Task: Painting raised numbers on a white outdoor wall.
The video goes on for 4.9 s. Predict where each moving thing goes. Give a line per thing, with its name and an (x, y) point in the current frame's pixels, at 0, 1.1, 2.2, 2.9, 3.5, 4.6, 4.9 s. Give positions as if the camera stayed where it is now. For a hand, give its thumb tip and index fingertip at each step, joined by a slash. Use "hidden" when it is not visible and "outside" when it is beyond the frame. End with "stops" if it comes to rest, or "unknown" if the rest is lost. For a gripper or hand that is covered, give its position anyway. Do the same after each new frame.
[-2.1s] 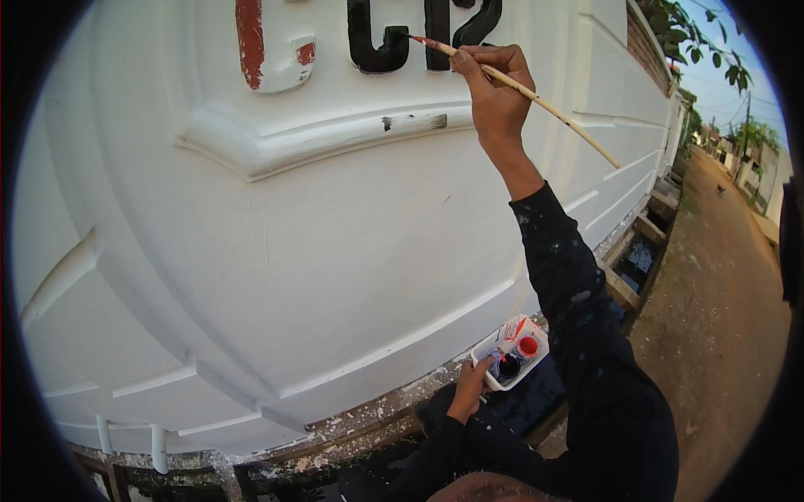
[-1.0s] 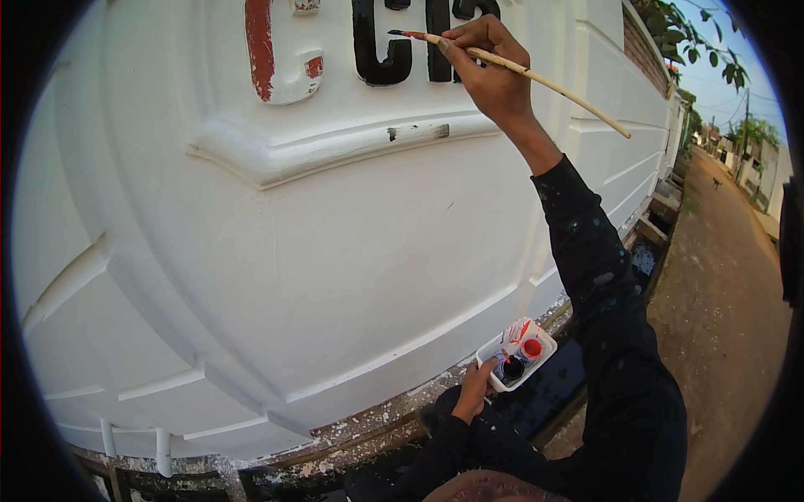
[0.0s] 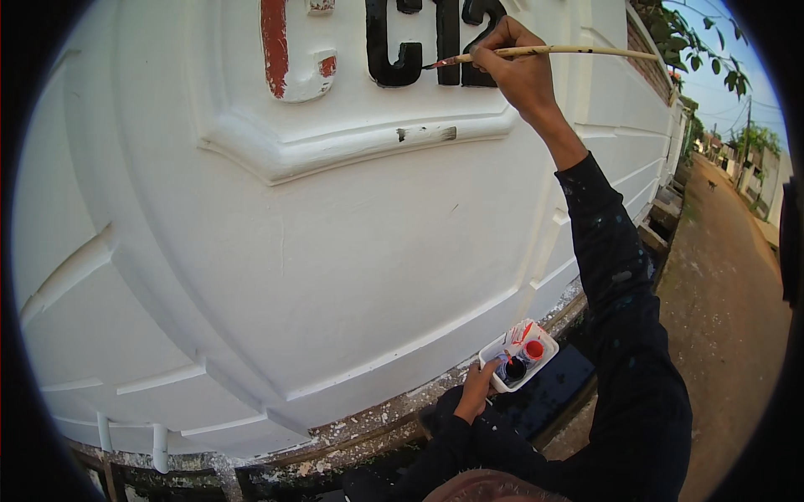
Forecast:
long wooden paintbrush: (538, 50) (564, 133) (541, 25) (502, 32) (507, 75) (535, 8) (530, 2)
white tray with paint cups: (519, 355) (432, 370) (386, 424) (388, 424) stops
left hand: (497, 361)/(495, 364) (407, 385)/(408, 372) (364, 443)/(361, 429) (366, 445)/(363, 429) stops
right hand: (474, 47)/(487, 52) (528, 103)/(540, 107) outside (426, 16)/(441, 20) (428, 62)/(447, 66) outside outside

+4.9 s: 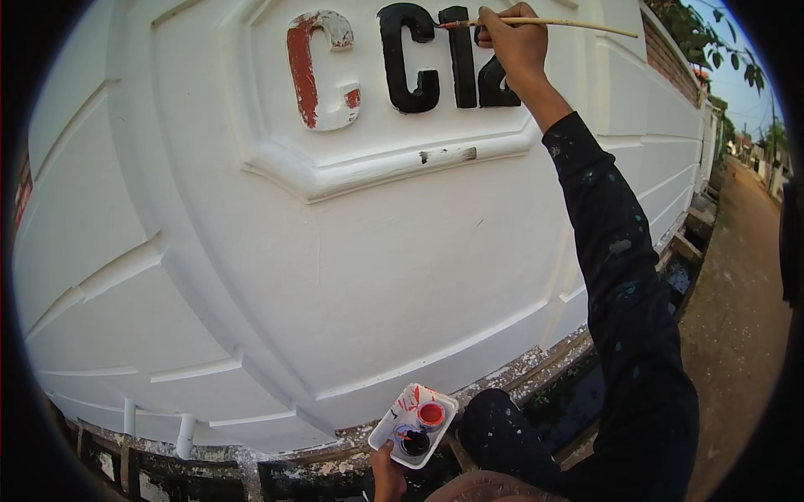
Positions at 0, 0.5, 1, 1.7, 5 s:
long wooden paintbrush: (538, 21) (545, 41) (584, 73) (519, 291) (538, 177)
white tray with paint cups: (415, 425) (417, 425) (415, 426) (373, 429) hidden
left hand: (389, 443)/(388, 428) (392, 443)/(392, 428) (391, 444)/(390, 429) (353, 447)/(352, 432) unknown
right hand: (486, 11)/(497, 18) (495, 22)/(507, 32) (553, 44)/(560, 52) (513, 286)/(523, 290) (513, 133)/(516, 141)

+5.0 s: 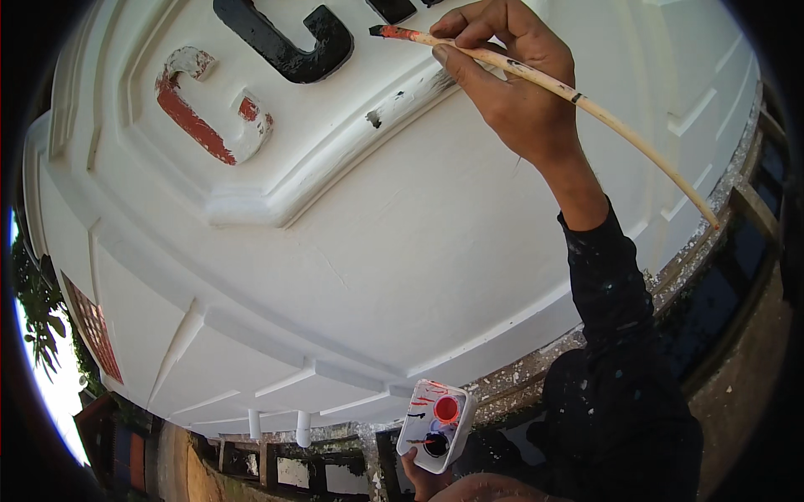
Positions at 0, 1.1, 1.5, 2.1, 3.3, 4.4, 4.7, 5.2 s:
long wooden paintbrush: (546, 83) (509, 111) (525, 98) (392, 326) (488, 301) outside outside (129, 114)
white tray with paint cups: hidden hidden (440, 424) (449, 426) (486, 370) (366, 350) (342, 333) (268, 355)
right hand: (455, 25)/(474, 35) (413, 77)/(429, 71) (446, 54)/(465, 51) (324, 310)/(280, 283) (453, 331)/(449, 317) (140, 58)/(151, 17) (172, 49)/(164, 12) (116, 168)/(120, 122)

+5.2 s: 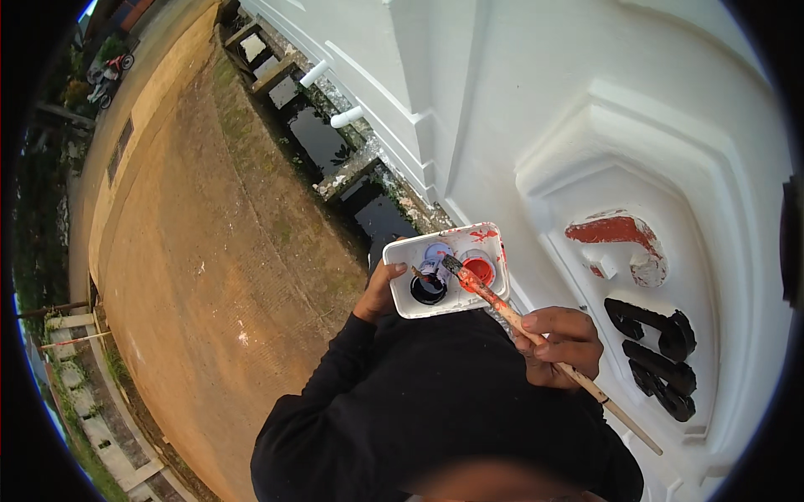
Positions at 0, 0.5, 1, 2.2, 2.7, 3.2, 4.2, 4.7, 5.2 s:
long wooden paintbrush: (546, 348) (359, 141) (292, 102) (234, 363) (326, 495) (233, 497) (253, 425) (276, 322) (380, 335)
white tray with paint cups: (446, 270) (344, 150) (312, 123) (416, 165) (386, 204) (312, 293) (326, 293) (350, 201) (416, 250)
left hand: (403, 267)/(416, 248) (308, 149)/(324, 142) (290, 106)/(311, 105) (397, 125)/(426, 142) (359, 156)/(395, 169) (275, 253)/(313, 247) (299, 255)/(329, 249) (333, 144)/(375, 160) (404, 200)/(435, 214)
right hand: (509, 340)/(540, 348) (344, 147)/(352, 145) (274, 94)/(276, 88) (235, 355)/(218, 366) (310, 493)/outside (234, 465)/(237, 488) (242, 334)/(240, 345) (283, 289)/(287, 314) (384, 344)/(386, 348)

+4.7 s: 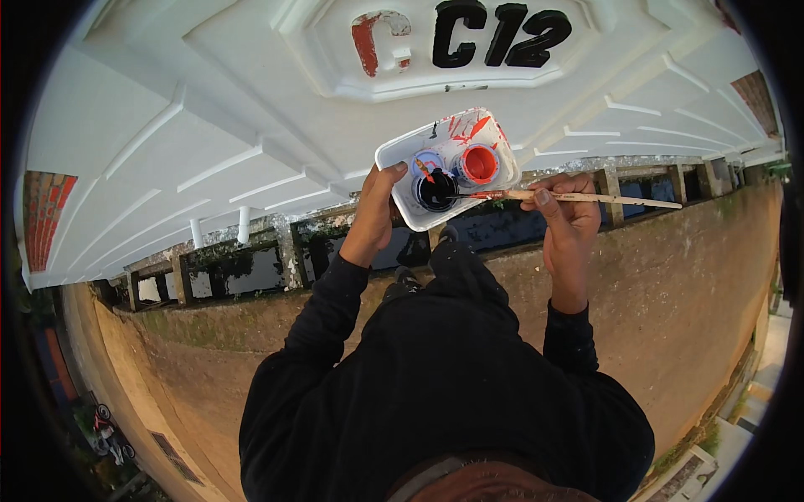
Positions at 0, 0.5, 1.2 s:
long wooden paintbrush: (563, 197) (542, 179) (582, 159)
white tray with paint cups: (448, 168) (476, 152) (525, 116)
left hand: (401, 166)/(408, 152) (441, 146)/(446, 138) (499, 92)/(507, 100)
right hand: (538, 192)/(556, 190) (550, 174)/(551, 177) (581, 149)/(584, 159)

